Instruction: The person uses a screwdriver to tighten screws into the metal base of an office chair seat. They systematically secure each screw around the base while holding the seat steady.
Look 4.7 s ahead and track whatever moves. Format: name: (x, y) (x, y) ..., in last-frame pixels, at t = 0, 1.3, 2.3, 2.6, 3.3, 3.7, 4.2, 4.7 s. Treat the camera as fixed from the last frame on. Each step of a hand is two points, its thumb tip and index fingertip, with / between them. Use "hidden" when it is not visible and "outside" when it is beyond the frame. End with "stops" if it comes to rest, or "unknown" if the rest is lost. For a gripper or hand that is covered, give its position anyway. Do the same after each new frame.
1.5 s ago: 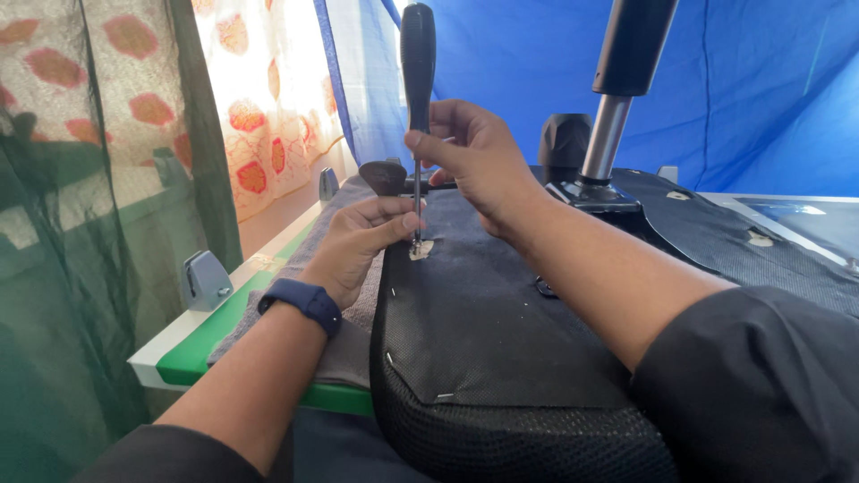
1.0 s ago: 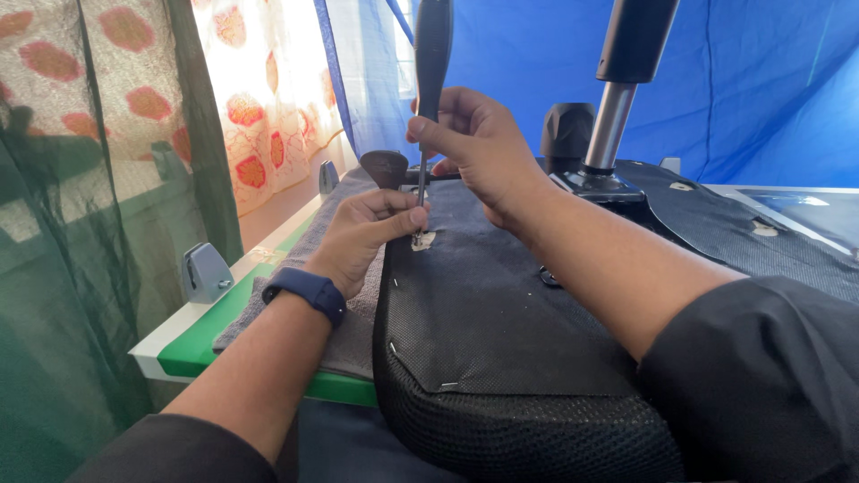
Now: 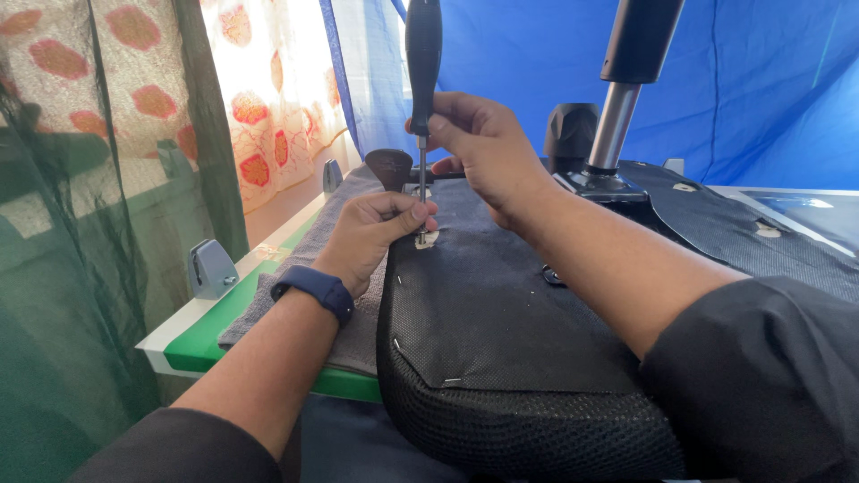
right hand: (428, 120)/(416, 108) (423, 123)/(413, 112) (418, 127)/(408, 120) (417, 134)/(426, 119) (426, 115)/(406, 106) (427, 120)/(408, 111) (420, 128)/(414, 114) (418, 133)/(422, 118)

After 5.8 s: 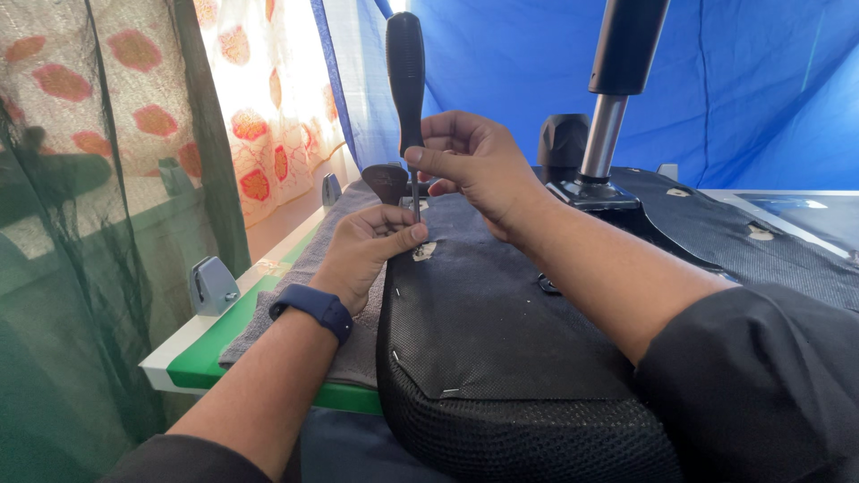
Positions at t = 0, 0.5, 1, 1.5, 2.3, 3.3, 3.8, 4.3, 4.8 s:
right hand: (411, 154)/(416, 134) (412, 148)/(414, 140) (422, 140)/(408, 135) (426, 137)/(411, 131) (418, 145)/(409, 127) stops

